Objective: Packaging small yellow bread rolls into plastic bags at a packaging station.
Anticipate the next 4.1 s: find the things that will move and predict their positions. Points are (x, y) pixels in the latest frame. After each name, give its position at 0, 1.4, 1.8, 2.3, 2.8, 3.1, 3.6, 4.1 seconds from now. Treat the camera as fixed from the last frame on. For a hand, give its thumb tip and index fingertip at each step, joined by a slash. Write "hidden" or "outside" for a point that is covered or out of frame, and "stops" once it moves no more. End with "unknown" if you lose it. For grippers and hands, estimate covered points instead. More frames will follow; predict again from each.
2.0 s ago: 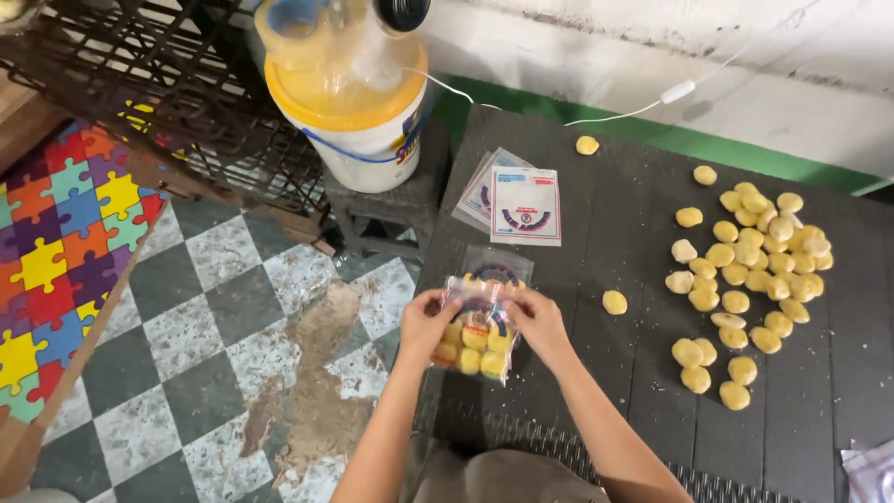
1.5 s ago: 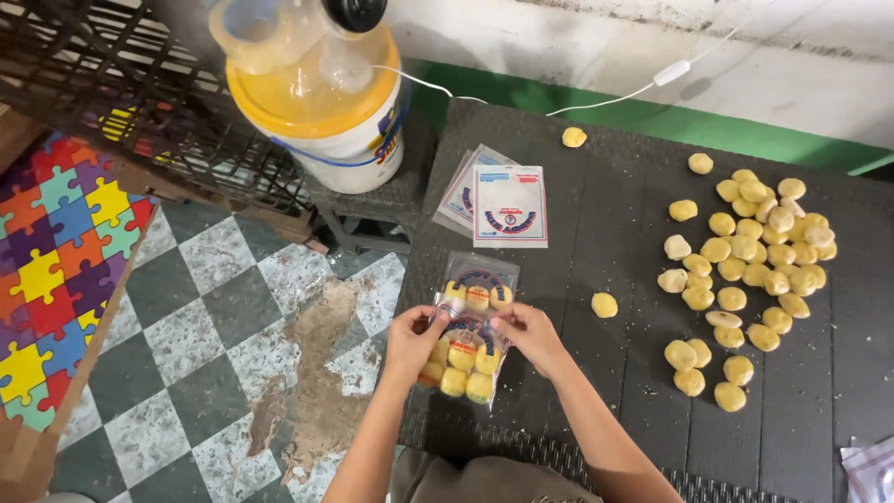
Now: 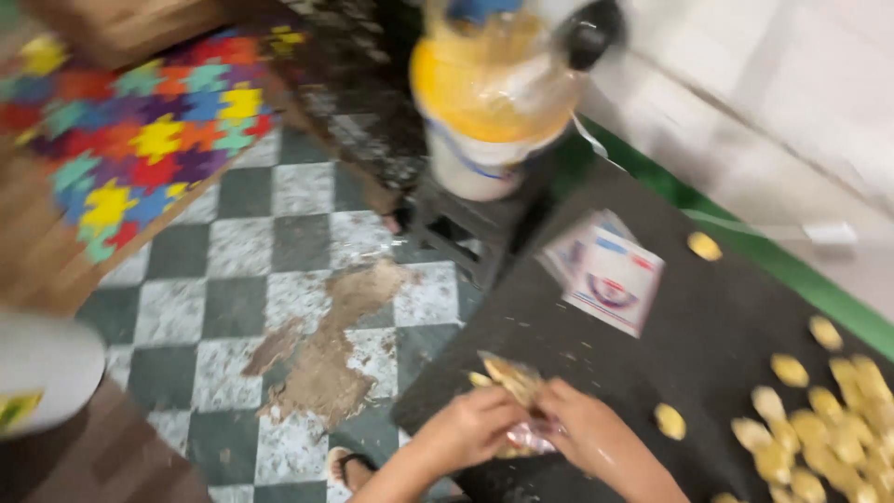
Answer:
filled clear bag of yellow rolls: (520, 419) outside outside outside outside outside outside outside
filled clear bag of yellow rolls: (508, 384) outside outside outside outside outside outside outside
left hand: (521, 429)/(526, 422) outside outside outside outside outside outside outside
right hand: (537, 431)/(539, 419) outside outside outside outside outside outside outside

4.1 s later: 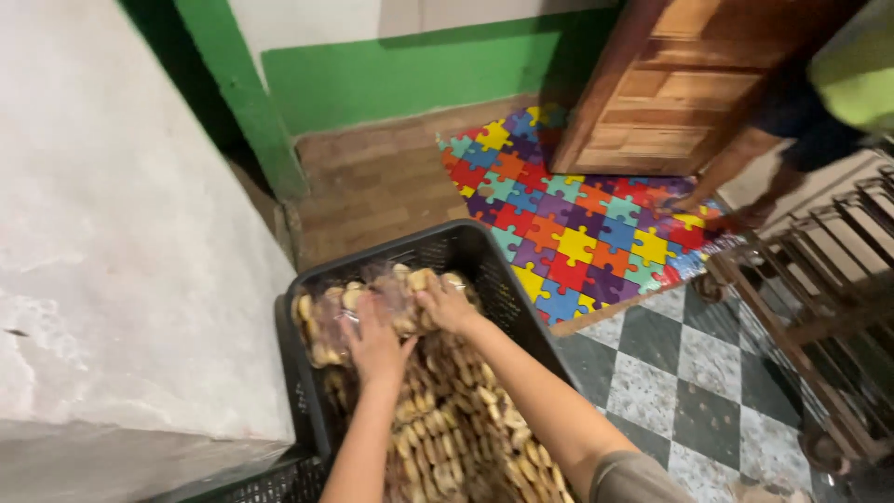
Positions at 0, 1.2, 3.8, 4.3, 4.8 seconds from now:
left hand: (415, 341)/(379, 300) outside outside outside outside
right hand: (418, 294)/(429, 275) outside outside outside outside

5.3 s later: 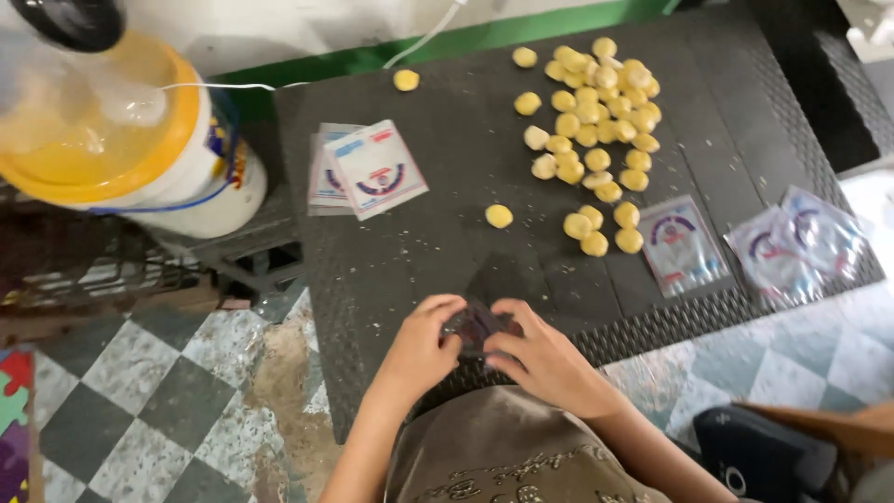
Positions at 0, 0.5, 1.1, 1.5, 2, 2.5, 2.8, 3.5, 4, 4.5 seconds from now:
clear printed plastic bag: (475, 330) (507, 354) (504, 290) (474, 296) (510, 281) (542, 303) (526, 311) (478, 299) (524, 326) (496, 304)
small yellow bread roll: (577, 225) (577, 225) (562, 235) (544, 256) (533, 285) (519, 321) (500, 347) (461, 337) (501, 359) (491, 344)
small yellow bread roll: (594, 243) (594, 243) (594, 243) (594, 243) (594, 243) (594, 243) (594, 243) (541, 292) (485, 327) (467, 322)
small yellow bread roll: (591, 217) (591, 217) (591, 217) (591, 217) (591, 217) (591, 217) (591, 217) (591, 217) (591, 217) (573, 238)
left hand: (450, 335)/(467, 308) (505, 332)/(520, 329) (491, 295)/(493, 270) (444, 303)/(467, 302) (526, 327)/(547, 307) (511, 314)/(508, 302) (498, 334)/(493, 322) (459, 327)/(449, 307) (498, 330)/(492, 312) (478, 321)/(470, 304)
right hand: (492, 358)/(492, 350) (571, 310)/(562, 298) (560, 251)/(564, 229) (546, 267)/(551, 246) (516, 319)/(506, 307) (535, 334)/(510, 301) (550, 341)/(520, 316) (553, 291)/(545, 277) (537, 350)/(523, 331) (568, 248)/(581, 231)

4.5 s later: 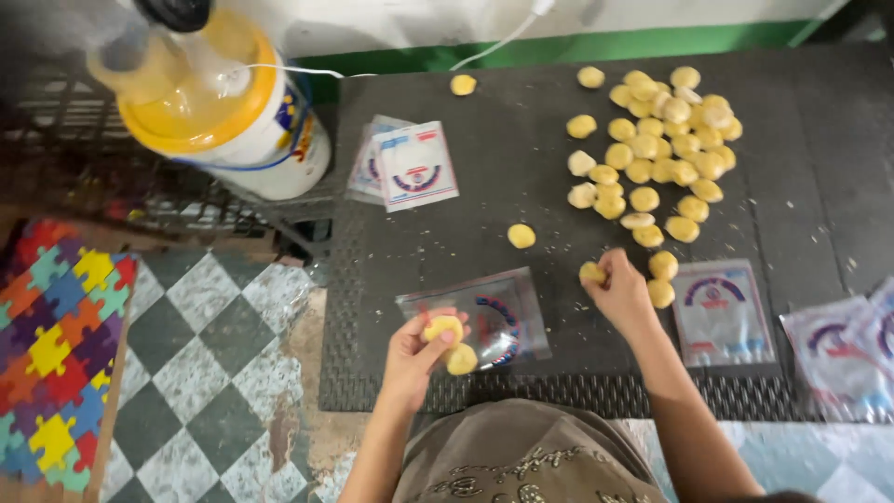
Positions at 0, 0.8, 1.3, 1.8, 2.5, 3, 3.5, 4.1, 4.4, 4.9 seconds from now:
clear printed plastic bag: (478, 321) (484, 349) (494, 344) (503, 370) (551, 401) (585, 401) (529, 402) (473, 315) (535, 311) (551, 330)
small yellow bread roll: (461, 359) (465, 381) (469, 371) (485, 399) (514, 429) (550, 432) (495, 428) (459, 361) (528, 364) (542, 380)
small yellow bread roll: (443, 331) (455, 349) (460, 336) (473, 364) (513, 390) (552, 394) (508, 364) (454, 327) (507, 333) (515, 356)
small yellow bread roll: (592, 274) (474, 320) (470, 308) (469, 333) (523, 356) (557, 360) (516, 365) (438, 291) (485, 298) (498, 316)
small yellow bread roll: (659, 292) (659, 292) (659, 292) (659, 292) (659, 292) (659, 292) (659, 292) (652, 289) (645, 291) (646, 306)
left hand: (454, 333)/(453, 314) (470, 337)/(483, 327) (481, 326)/(491, 327) (481, 372)/(489, 341) (530, 375)/(532, 370) (557, 377)/(543, 385) (506, 361)/(508, 379) (430, 313)/(450, 305) (511, 345)/(508, 308) (535, 375)/(531, 316)
right hand: (586, 283)/(604, 269) (487, 339)/(492, 316) (509, 359)/(507, 379) (504, 385)/(489, 365) (548, 438)/(535, 403) (586, 433)/(571, 444) (526, 433)/(507, 426) (647, 294)/(664, 286) (643, 298)/(648, 267) (670, 316)/(654, 274)

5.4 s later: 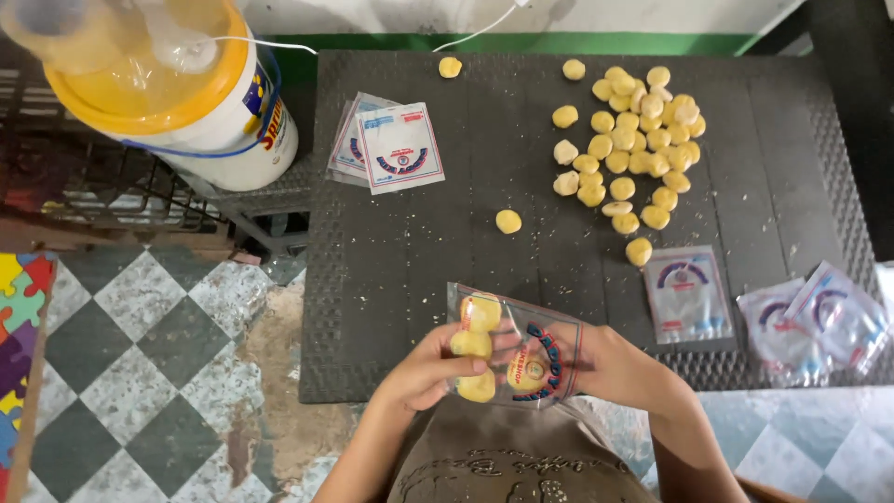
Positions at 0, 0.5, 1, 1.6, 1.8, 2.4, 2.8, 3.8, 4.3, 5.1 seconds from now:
clear printed plastic bag: (511, 347) (481, 376) (523, 305) (486, 309) (500, 327) (516, 328) (532, 333) (496, 310) (526, 324) (479, 341)
small yellow bread roll: (476, 383) (432, 394) (490, 341) (452, 354) (449, 366) (479, 369) (504, 383) (459, 349) (498, 370) (462, 382)
small yellow bread roll: (471, 345) (444, 359) (481, 306) (440, 318) (445, 329) (469, 332) (484, 348) (449, 315) (482, 340) (442, 352)
small yellow bread roll: (481, 312) (465, 333) (482, 273) (445, 283) (457, 292) (474, 297) (481, 310) (454, 279) (479, 308) (436, 323)
small yellow bread roll: (527, 372) (468, 400) (529, 335) (478, 348) (473, 367) (514, 365) (539, 373) (491, 346) (530, 363) (495, 372)
small yellow bread roll: (638, 251) (638, 251) (639, 248) (570, 327) (529, 326) (512, 329) (527, 335) (490, 308) (519, 332) (481, 344)
small pale yellow bread roll: (616, 208) (616, 208) (616, 208) (616, 208) (616, 208) (616, 208) (610, 211) (646, 307) (546, 289) (467, 311)
left hand: (489, 368)/(505, 330) (455, 388)/(485, 359) (504, 324)/(518, 281) (458, 335)/(482, 279) (461, 347)/(496, 294) (490, 350)/(516, 291) (512, 362)/(520, 294) (469, 332)/(499, 272) (515, 342)/(530, 298) (470, 350)/(488, 319)
right hand: (547, 377)/(538, 360) (485, 406)/(485, 369) (641, 252)/(651, 243) (589, 338)/(579, 306) (557, 340)/(547, 306) (645, 288)/(627, 276) (614, 205)/(626, 210) (668, 320)/(673, 293) (575, 300)/(579, 284) (589, 305)/(567, 303)

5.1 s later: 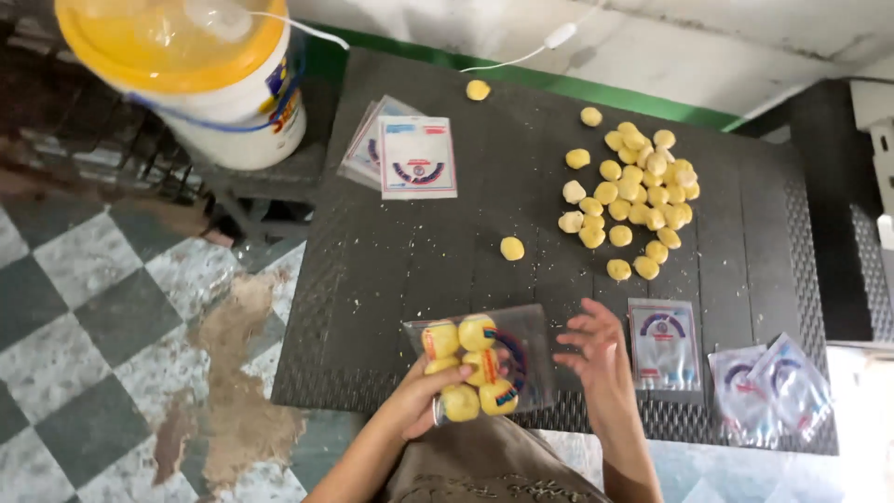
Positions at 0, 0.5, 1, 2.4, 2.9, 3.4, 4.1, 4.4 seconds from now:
clear printed plastic bag: (482, 363) (499, 319) (458, 370) (393, 278) (391, 287) (388, 283) (423, 270) (423, 270)
small yellow bread roll: (460, 402) (489, 367) (484, 397) hidden hidden hidden (402, 293) (402, 293)
small yellow bread roll: (443, 369) (468, 344) (450, 398) hidden hidden hidden (400, 267) (400, 267)
small yellow bread roll: (440, 338) (448, 309) (423, 388) hidden hidden hidden hidden hidden
small yellow bread roll: (497, 397) (525, 350) (494, 367) hidden hidden hidden (440, 294) (440, 294)
small yellow bread roll: (483, 366) (498, 325) (460, 365) hidden hidden hidden (418, 273) (418, 273)
small pale yellow bread roll: (476, 331) (483, 292) (433, 361) hidden hidden hidden (444, 267) (444, 267)
left hand: (474, 370)/(492, 341) (479, 336)/(500, 302) (445, 330)/(451, 330) (420, 292)/(413, 255) (424, 297)/(415, 260) (424, 294)/(412, 256) (559, 309)/(559, 262) (637, 339)/(648, 312)
right hand: (596, 343)/(570, 337) (554, 326)/(516, 313) (491, 344)/(514, 366) unknown

